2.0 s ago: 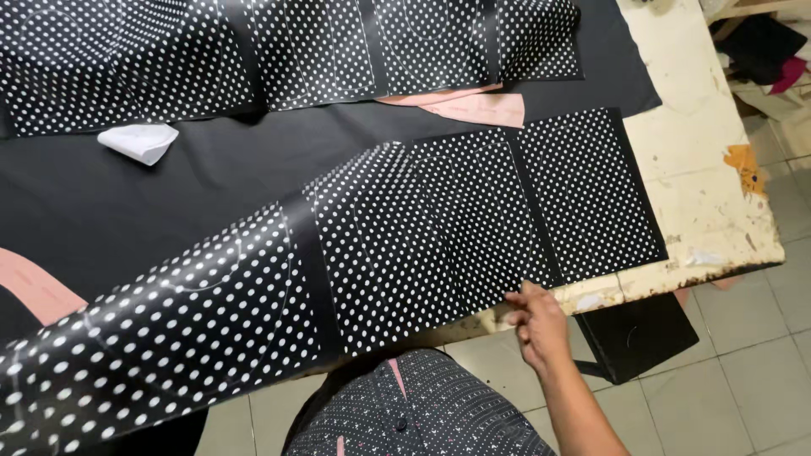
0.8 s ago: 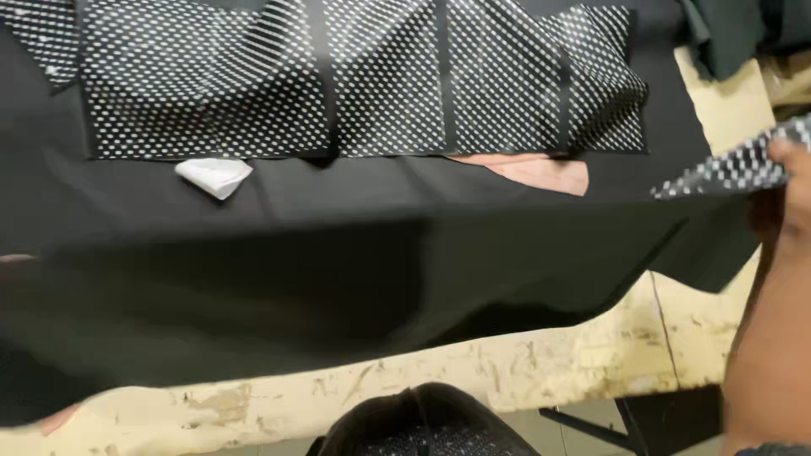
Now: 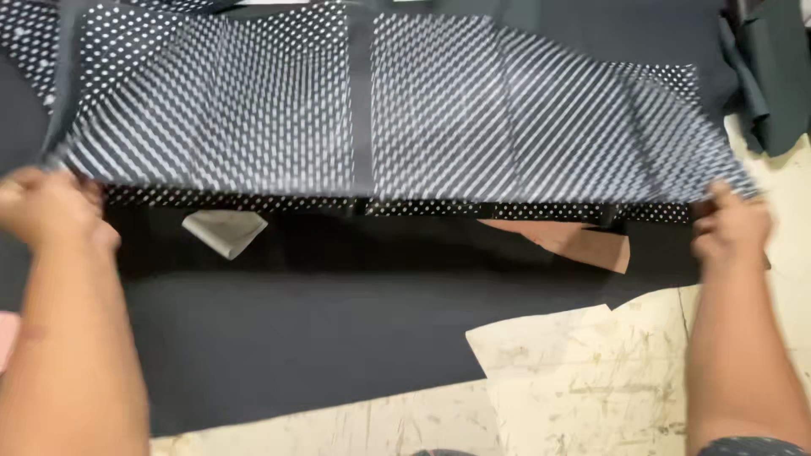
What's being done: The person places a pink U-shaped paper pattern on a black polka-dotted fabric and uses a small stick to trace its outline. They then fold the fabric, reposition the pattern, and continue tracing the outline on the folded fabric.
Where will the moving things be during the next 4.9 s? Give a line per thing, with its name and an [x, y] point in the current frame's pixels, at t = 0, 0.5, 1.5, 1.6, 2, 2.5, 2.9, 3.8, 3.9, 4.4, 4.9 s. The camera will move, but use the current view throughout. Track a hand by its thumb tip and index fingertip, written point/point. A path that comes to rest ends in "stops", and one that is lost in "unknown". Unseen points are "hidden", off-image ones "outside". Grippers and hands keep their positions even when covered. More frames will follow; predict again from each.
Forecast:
long polka-dot fabric strip with traced outlines: [380, 114] [392, 131] [388, 127] [390, 116] [387, 85] [418, 236] [460, 364] [375, 394] [370, 391] [374, 375] [381, 358]
left hand: [63, 168]/[37, 161] [126, 197]/[109, 200] [302, 156]/[316, 147] [284, 141]/[296, 131] [178, 103]/[184, 97] [59, 250]/[79, 237] [243, 442]/[237, 424] outside outside outside outside/[157, 453]
right hand: [709, 182]/[723, 182] [672, 199]/[661, 211] [518, 206]/[497, 215] [560, 183]/[542, 186] [677, 105]/[668, 111] [807, 233]/outside [712, 394]/[721, 402] [567, 433]/[558, 411] [559, 446]/[551, 421] [553, 443]/[551, 413] [623, 348]/[642, 337]

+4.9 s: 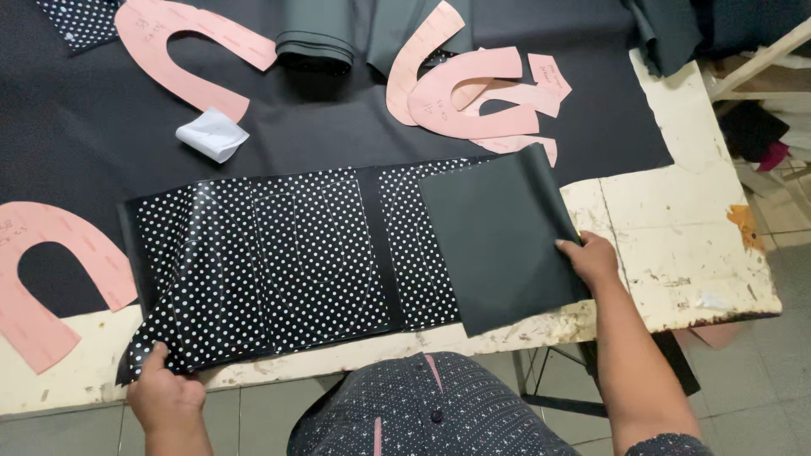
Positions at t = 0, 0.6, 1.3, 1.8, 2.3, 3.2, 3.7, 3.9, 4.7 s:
long polka-dot fabric strip with traced outlines: [355, 256] [339, 268] [310, 265] [322, 262] [378, 262] [341, 269] [348, 266] [357, 254] [326, 254]
small thin tracing stick: hidden [473, 265] [421, 268] [473, 259] [520, 250] [428, 267] [398, 274] [386, 277] hidden
left hand: [158, 344]/[161, 343] [179, 364]/[175, 364] [185, 357]/[183, 358] [188, 360]/[183, 356] [252, 366]/[256, 357] [241, 370]/[248, 360] [288, 348]/[298, 317] [312, 345]/[331, 332] [317, 314]/[296, 272]
right hand: [561, 241]/[578, 235] [463, 277]/[483, 253] [419, 277]/[436, 254] [433, 264]/[445, 255] [497, 251]/[514, 249] [406, 283]/[433, 259] [370, 293]/[390, 269] [363, 292]/[385, 274] [333, 292]/[329, 265]

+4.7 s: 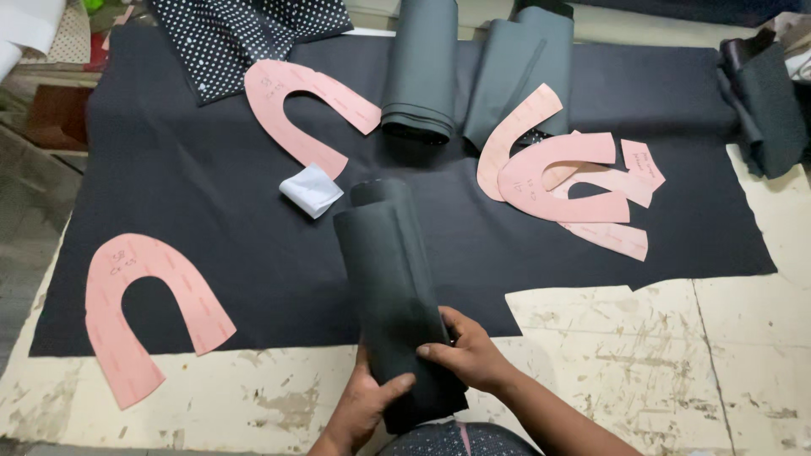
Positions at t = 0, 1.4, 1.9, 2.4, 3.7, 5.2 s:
long polka-dot fabric strip with traced outlines: [397, 298] [344, 104] stops
long polka-dot fabric strip with green backing: [522, 70] [522, 70] [542, 75] [572, 186] [491, 314] [507, 350]
pale peach U-shaped paper pattern: [499, 146] [545, 195] [560, 180] stops
small thin tracing stick: hidden [583, 212] [556, 135] hidden hidden hidden
left hand: [406, 370]/[382, 320] [384, 222]/[367, 192] [386, 222]/[370, 193] [421, 241]/[401, 218] [345, 367]/[336, 357] [265, 398]/[233, 390]
right hand: [423, 349]/[417, 319] [566, 219]/[582, 211] [550, 137]/[561, 127] [606, 310]/[608, 298] [643, 389]/[650, 386] [731, 359]/[729, 352]

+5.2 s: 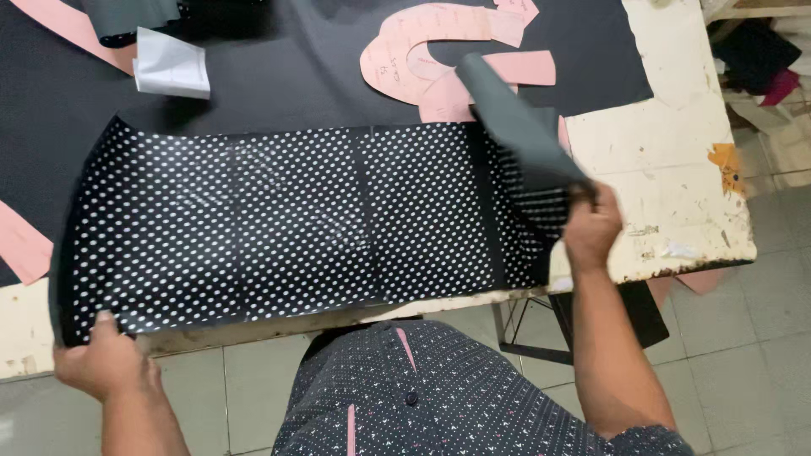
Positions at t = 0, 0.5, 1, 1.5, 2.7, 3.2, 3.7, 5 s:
long polka-dot fabric strip with green backing: [329, 222] [383, 230] [399, 223] [386, 227] [407, 218] stops
shorter polka-dot fabric piece: outside outside outside outside outside outside outside [253, 330]
pink U-shaped paper pattern: [446, 94] [446, 94] [446, 94] [419, 92] [409, 84] stops
small thin tracing stick: hidden [659, 252] [569, 162] [465, 58] hidden hidden [372, 154] hidden
left hand: [112, 319]/[75, 318] [125, 330]/[112, 337] [158, 322]/[146, 327] [171, 323]/[162, 326] outside outside outside [91, 336]/[81, 334]
right hand: [578, 194]/[578, 188] [628, 250]/[638, 250] [583, 194]/[591, 189] [440, 65]/[446, 76] [380, 220]/[408, 189] [376, 219]/[400, 184] [354, 202]/[377, 167] [454, 287]/[449, 270]

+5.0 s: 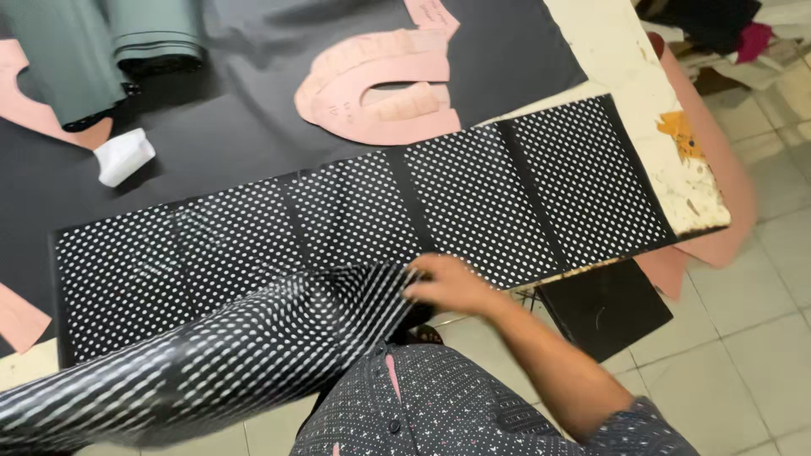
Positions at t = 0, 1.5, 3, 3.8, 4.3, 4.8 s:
shorter polka-dot fabric piece: [215, 361] [403, 274] [359, 285] [389, 238] [370, 248] [372, 244]
left hand: [81, 387]/[74, 387] [321, 384]/[337, 368] [200, 350]/[193, 330] [234, 327]/[216, 310] [217, 331]/[203, 319] [218, 328]/[204, 317]
right hand: [408, 294]/[408, 278] [522, 269]/[538, 264] [546, 220]/[552, 206] [472, 258]/[488, 233] [457, 263]/[470, 241] [457, 259]/[471, 238]

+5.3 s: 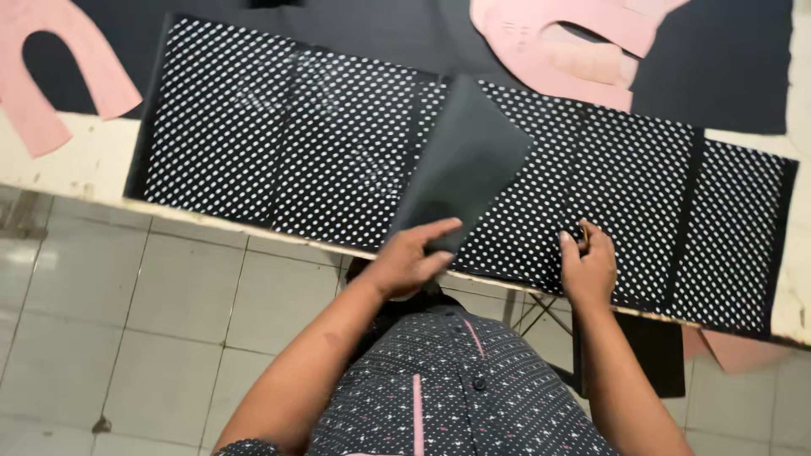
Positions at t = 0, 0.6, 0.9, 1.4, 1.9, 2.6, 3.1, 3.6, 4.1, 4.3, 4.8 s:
shorter polka-dot fabric piece: [545, 196] [541, 198] [543, 199] [543, 194] [565, 205] [586, 225] stops
pink U-shaped paper pattern: [517, 32] [517, 32] [517, 32] [517, 32] [517, 32] [517, 32] [517, 32] outside outside stops
pale peach U-shaped paper pattern: outside outside outside outside outside outside outside outside [551, 5] [564, 8] outside
small thin tracing stick: [584, 232] [474, 243] [476, 249] [502, 243] [550, 207] [621, 154] [637, 114] [624, 100] [612, 86] [607, 81] hidden
left hand: [441, 250]/[452, 221] [284, 201]/[272, 171] [293, 202]/[284, 172] [213, 164]/[200, 142] [174, 174]/[142, 152] [302, 188]/[284, 160] [296, 198]/[278, 172] [292, 203]/[274, 176] [297, 201]/[279, 175] [298, 196]/[280, 170] [305, 191]/[287, 163]
right hand: [561, 236]/[580, 223] [452, 249]/[508, 228] [449, 255]/[509, 247] [483, 249]/[522, 250] [517, 256]/[536, 245] [606, 157]/[621, 153] [599, 126]/[641, 119] [541, 64]/[553, 58] [576, 115]/[606, 89] [580, 113]/[614, 92] [583, 131]/[595, 129]

